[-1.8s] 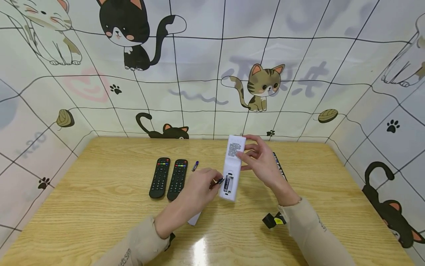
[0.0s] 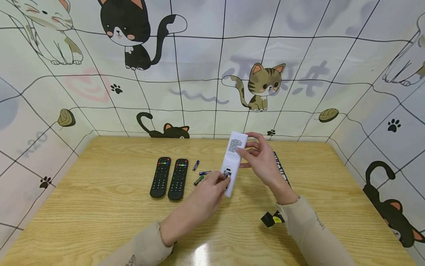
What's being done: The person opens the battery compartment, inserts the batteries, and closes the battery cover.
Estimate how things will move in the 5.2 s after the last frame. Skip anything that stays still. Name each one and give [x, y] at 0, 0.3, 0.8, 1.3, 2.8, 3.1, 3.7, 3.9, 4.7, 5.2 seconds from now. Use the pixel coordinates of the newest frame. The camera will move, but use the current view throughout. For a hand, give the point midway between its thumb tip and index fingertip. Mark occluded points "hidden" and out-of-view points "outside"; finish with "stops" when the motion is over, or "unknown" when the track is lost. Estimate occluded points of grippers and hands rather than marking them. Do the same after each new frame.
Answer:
white battery cover: [195, 219] [195, 219] [195, 219] [195, 219] [195, 219] [195, 219] [198, 215] [198, 214] [200, 212] [206, 209]
left hand: [231, 184] [232, 185] [228, 177] [229, 178] [220, 187] [208, 201] [204, 207] [205, 209] [208, 207] [215, 205]

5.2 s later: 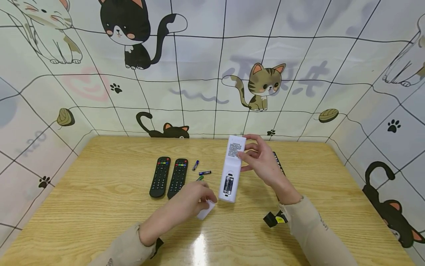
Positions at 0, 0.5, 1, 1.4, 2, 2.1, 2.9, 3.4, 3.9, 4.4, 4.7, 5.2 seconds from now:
white battery cover: [206, 209] [213, 204] [220, 196] [223, 191] [224, 189] stops
left hand: [214, 205] [221, 200] [225, 192] [228, 189] [229, 187] [229, 186] [228, 182] [224, 174] [225, 174] [225, 174] [225, 176] [229, 181]

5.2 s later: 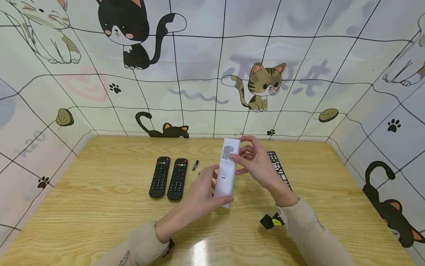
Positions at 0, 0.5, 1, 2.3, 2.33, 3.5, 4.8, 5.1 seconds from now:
white remote control: [227, 172] [228, 171] [229, 170] [241, 175] [242, 175] [256, 183] stops
left hand: [228, 181] [230, 181] [232, 180] [221, 184] [220, 184] [199, 179] [186, 175] [187, 179]
right hand: [237, 148] [235, 149] [234, 150] [240, 156] [240, 156] [251, 166] [250, 163] [247, 162]

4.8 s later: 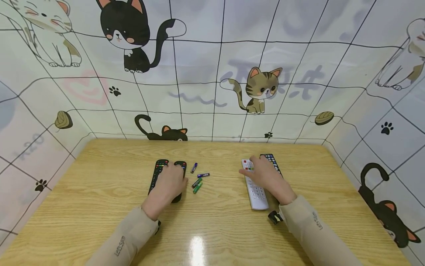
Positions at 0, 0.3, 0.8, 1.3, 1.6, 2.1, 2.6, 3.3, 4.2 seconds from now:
rounded black remote control: [178, 181] [178, 181] [178, 179] [183, 177] [187, 174] [192, 173] [199, 173] [209, 170] [210, 166]
left hand: [185, 177] [186, 181] [184, 178] [189, 167] [193, 161] [199, 160] [202, 160] [206, 157] [201, 152]
right hand: [248, 165] [245, 163] [241, 166] [237, 170] [234, 173] [228, 178] [220, 185] [214, 185] [213, 180]

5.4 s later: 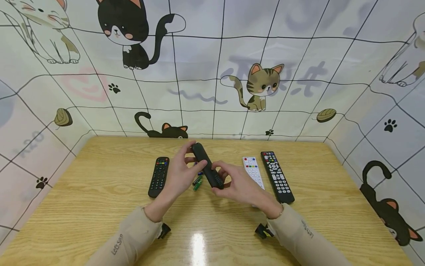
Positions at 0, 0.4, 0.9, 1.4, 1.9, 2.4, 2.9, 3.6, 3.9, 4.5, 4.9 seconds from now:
rounded black remote control: [208, 167] [208, 167] [206, 168] [205, 165] [206, 163] [204, 163] [204, 164] [198, 160] [197, 161] [189, 161] [182, 161]
black battery cover: [216, 179] [216, 178] [215, 176] [215, 173] [215, 172] [214, 172] [214, 172] [223, 165] [224, 170] [225, 184] [224, 186]
left hand: [204, 152] [205, 152] [203, 152] [202, 151] [203, 151] [202, 151] [202, 151] [194, 147] [193, 148] [186, 148] [180, 148]
right hand: [213, 181] [212, 181] [215, 177] [216, 174] [215, 173] [215, 172] [215, 173] [223, 165] [224, 170] [223, 186] [223, 188]

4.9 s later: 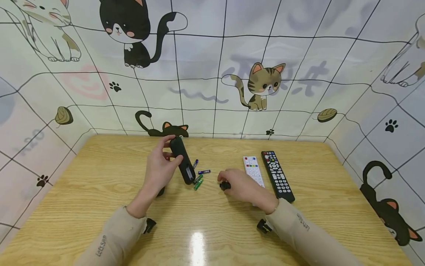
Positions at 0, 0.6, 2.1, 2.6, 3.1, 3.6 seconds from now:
rounded black remote control: [183, 160] [178, 162] [175, 165] [175, 166] [176, 167] [179, 168]
green and black battery: [198, 179] [198, 179] hidden [194, 188] [189, 179] [187, 179]
left hand: [181, 147] [177, 148] [172, 150] [171, 150] [173, 152] [176, 151]
right hand: [223, 187] [203, 188] [199, 194] [197, 191] [189, 182] [188, 182]

